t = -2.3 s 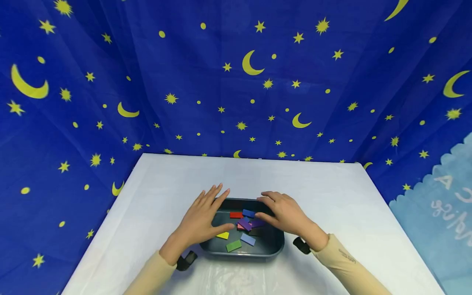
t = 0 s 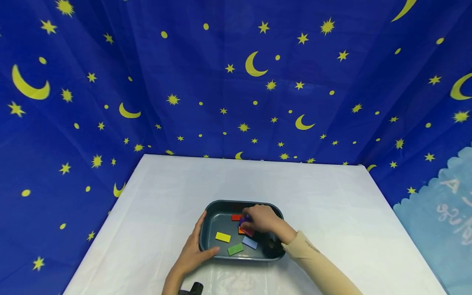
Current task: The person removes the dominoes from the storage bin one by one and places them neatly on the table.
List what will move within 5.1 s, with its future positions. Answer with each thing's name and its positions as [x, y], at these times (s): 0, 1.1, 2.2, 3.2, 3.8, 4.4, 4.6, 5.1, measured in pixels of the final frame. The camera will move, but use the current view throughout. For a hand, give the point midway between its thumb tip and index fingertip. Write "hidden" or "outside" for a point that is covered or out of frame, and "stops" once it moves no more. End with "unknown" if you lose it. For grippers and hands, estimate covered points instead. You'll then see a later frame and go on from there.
purple domino: [243, 221] [270, 204] [294, 219] stops
right hand: [241, 224] [268, 202] [293, 217] [295, 221] [297, 221] [297, 214] [285, 203] [232, 217]

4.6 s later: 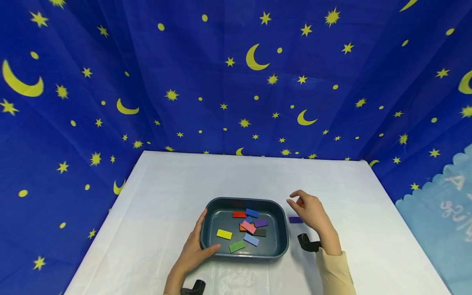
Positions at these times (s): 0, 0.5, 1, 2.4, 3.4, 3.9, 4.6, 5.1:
yellow domino: [224, 234] [224, 234] [224, 234] [226, 231] [235, 219] [253, 205] [301, 199] [310, 209]
right hand: [287, 200] [234, 215] [225, 236] [226, 233] [233, 219] [251, 205] [300, 197] [309, 205]

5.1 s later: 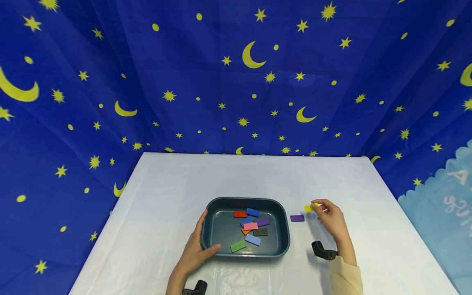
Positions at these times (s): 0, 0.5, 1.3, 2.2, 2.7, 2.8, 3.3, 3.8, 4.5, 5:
yellow domino: [310, 207] [312, 212] [314, 217] stops
right hand: [310, 203] [311, 209] [314, 214] [318, 217] [318, 217] [318, 217] [319, 216] [309, 204] [260, 211] [242, 215]

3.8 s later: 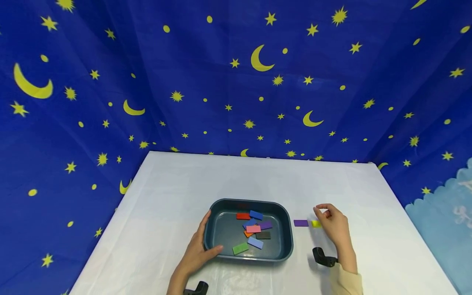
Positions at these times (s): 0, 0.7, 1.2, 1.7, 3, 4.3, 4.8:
red domino: [243, 216] [243, 216] [243, 216] [242, 216] [243, 223] [248, 212] [269, 201]
right hand: [314, 209] [264, 214] [245, 217] [243, 220] [245, 225] [248, 212] [264, 204]

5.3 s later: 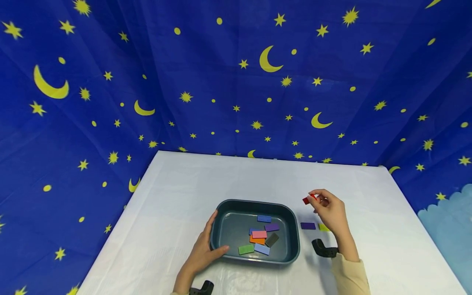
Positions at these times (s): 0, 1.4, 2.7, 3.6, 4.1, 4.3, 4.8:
red domino: [309, 198] [346, 220] [346, 224] stops
right hand: [307, 197] [347, 218] [349, 224] [349, 225] [354, 223] [349, 215] [311, 192]

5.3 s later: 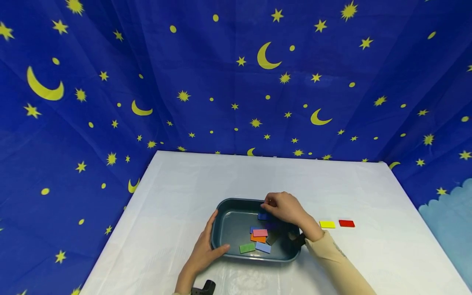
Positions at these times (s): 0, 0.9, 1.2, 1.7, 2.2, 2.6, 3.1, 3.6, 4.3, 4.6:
pink domino: [260, 233] [252, 231] [247, 228] [246, 230] [245, 230] [245, 229] [244, 225] [247, 223] [258, 215] [273, 208]
right hand: [262, 208] [254, 230] [249, 228] [246, 227] [246, 231] [246, 231] [246, 227] [245, 223] [255, 214] [270, 208]

